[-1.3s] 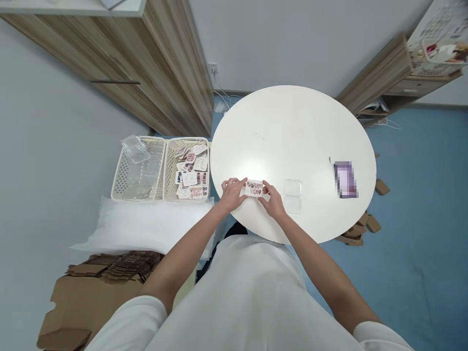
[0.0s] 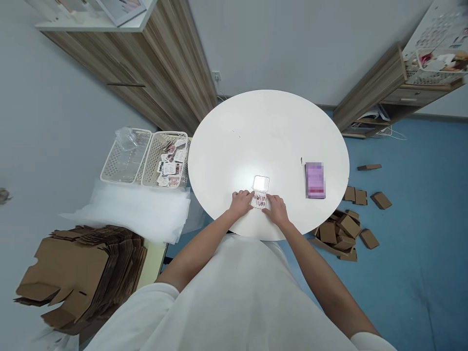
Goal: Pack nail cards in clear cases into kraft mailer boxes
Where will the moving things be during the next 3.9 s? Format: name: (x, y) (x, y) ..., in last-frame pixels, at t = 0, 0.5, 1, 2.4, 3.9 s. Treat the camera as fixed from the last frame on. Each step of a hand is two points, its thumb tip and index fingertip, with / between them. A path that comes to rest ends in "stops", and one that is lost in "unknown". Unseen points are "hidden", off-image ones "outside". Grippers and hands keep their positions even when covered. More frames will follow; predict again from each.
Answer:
nail card: (260, 200) (258, 201) (259, 204) (264, 213) (247, 198)
clear plastic hinged case: (260, 191) (260, 192) (259, 197) (264, 212) (247, 199)
left hand: (251, 207)/(255, 194) (252, 209)/(252, 194) (251, 207)/(252, 202) (256, 214)/(255, 209) (239, 206)/(237, 200)
right hand: (264, 209)/(266, 196) (265, 209)/(268, 195) (267, 209)/(268, 200) (275, 210)/(273, 205) (252, 204)/(257, 198)

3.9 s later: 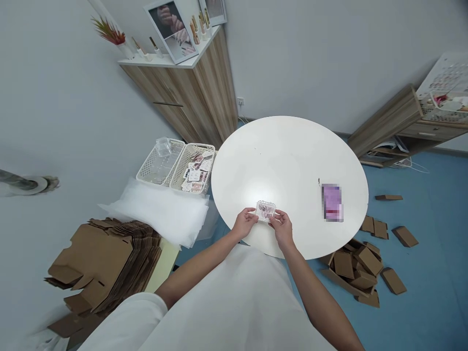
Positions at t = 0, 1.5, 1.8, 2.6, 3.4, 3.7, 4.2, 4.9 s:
nail card: (265, 211) (224, 178) stops
clear plastic hinged case: (265, 211) (223, 178) stops
left hand: (258, 217)/(256, 211) (222, 186)/(218, 178) (222, 187)/(217, 179) (190, 233)/(185, 227) (178, 227)/(176, 220) (172, 222)/(175, 221) (165, 223)/(170, 224) (167, 222)/(172, 221)

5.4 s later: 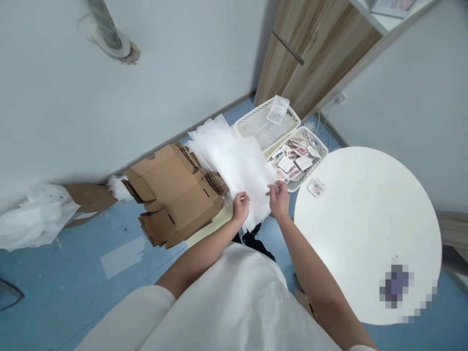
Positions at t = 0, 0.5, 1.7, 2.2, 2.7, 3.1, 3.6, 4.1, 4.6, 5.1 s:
nail card: (316, 188) (316, 188) (316, 188) (316, 188) (316, 188) (317, 189) (330, 209) (350, 265) (352, 265) (353, 269)
clear plastic hinged case: (316, 188) (316, 188) (316, 188) (316, 188) (316, 188) (317, 189) (331, 208) (351, 265) (352, 265) (353, 269)
white foam wrap sheet: (243, 178) (291, 192) (348, 245) (345, 242) (345, 242) (345, 242) (345, 242) (345, 242) (345, 242) (339, 243)
left hand: (247, 196)/(246, 194) (276, 206)/(268, 197) (330, 252)/(335, 246) (324, 252)/(334, 249) (321, 220)/(322, 206) (308, 196)/(307, 182) (315, 212)/(319, 199) (329, 259)/(336, 251) (327, 263)/(334, 254) (320, 266)/(325, 259)

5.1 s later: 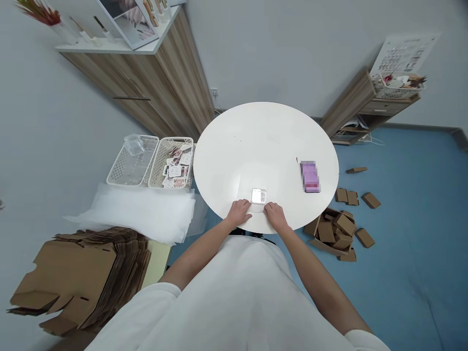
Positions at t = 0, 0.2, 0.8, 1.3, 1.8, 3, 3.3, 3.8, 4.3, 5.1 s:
nail card: (259, 196) (259, 196) (256, 205) (256, 205) (255, 204) hidden hidden hidden hidden hidden
clear plastic hinged case: (259, 196) (259, 196) (256, 205) (256, 205) (255, 204) (255, 201) (257, 200) hidden hidden hidden
white foam wrap sheet: (257, 186) (256, 188) (257, 188) (257, 189) (257, 191) (255, 196) (256, 198) (256, 198) (259, 197) (253, 194)
left hand: (250, 216)/(251, 207) (247, 213)/(247, 212) (243, 206)/(245, 207) (244, 206)/(248, 201) (247, 215)/(252, 211) (250, 199)/(252, 197) (247, 195)/(247, 196) (253, 209)/(260, 198) (256, 211)/(261, 199) (251, 215)/(259, 203)
right hand: (266, 210)/(265, 212) (265, 213)/(264, 216) (268, 213)/(266, 216) (267, 212)/(266, 208) (258, 218)/(259, 213) (264, 201)/(263, 199) (269, 200)/(266, 198) (271, 203)/(271, 199) (268, 207)/(273, 204) (260, 200)/(259, 198)

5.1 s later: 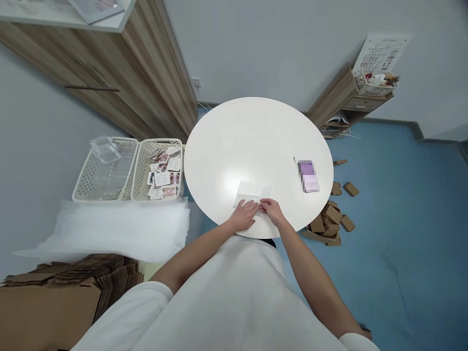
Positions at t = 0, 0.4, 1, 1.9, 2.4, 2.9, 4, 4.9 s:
white foam wrap sheet: (254, 198) (253, 198) (250, 200) (257, 198) (257, 198) (257, 207) (257, 196) (212, 179)
left hand: (255, 221)/(261, 207) (247, 216)/(243, 200) (244, 209)/(241, 206) (257, 210)/(259, 207) (255, 216)/(257, 206) (254, 218)/(256, 208) (250, 198)/(246, 197) (208, 187)/(205, 182)
right hand: (263, 204)/(261, 202) (260, 213)/(261, 203) (258, 214)/(258, 203) (258, 211)/(259, 203) (259, 217)/(258, 204) (259, 218)/(257, 208) (264, 204)/(262, 198) (219, 190)/(218, 180)

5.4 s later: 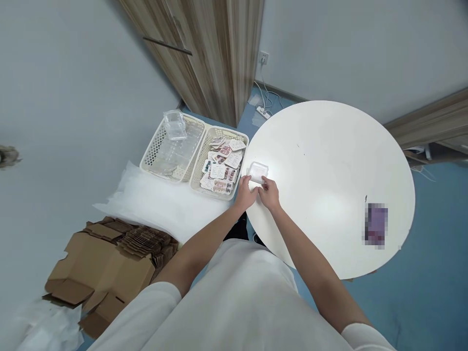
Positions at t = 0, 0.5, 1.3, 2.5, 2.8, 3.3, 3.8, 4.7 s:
flat kraft mailer box blank: (97, 278) (97, 278) (97, 278) (97, 278) (97, 278) (100, 282) (90, 286) (92, 309)
left hand: (256, 188)/(252, 177) (255, 189)/(251, 178) (260, 208)/(257, 199) (184, 277)/(179, 266) (146, 289)/(135, 283) (134, 293)/(142, 288) (99, 319)/(114, 304) outside
right hand: (260, 188)/(262, 177) (259, 190)/(263, 177) (278, 217)/(282, 202) (211, 259)/(207, 250) (160, 268)/(144, 259) (137, 259)/(129, 252) (157, 268)/(153, 261) (115, 278)/(127, 264)

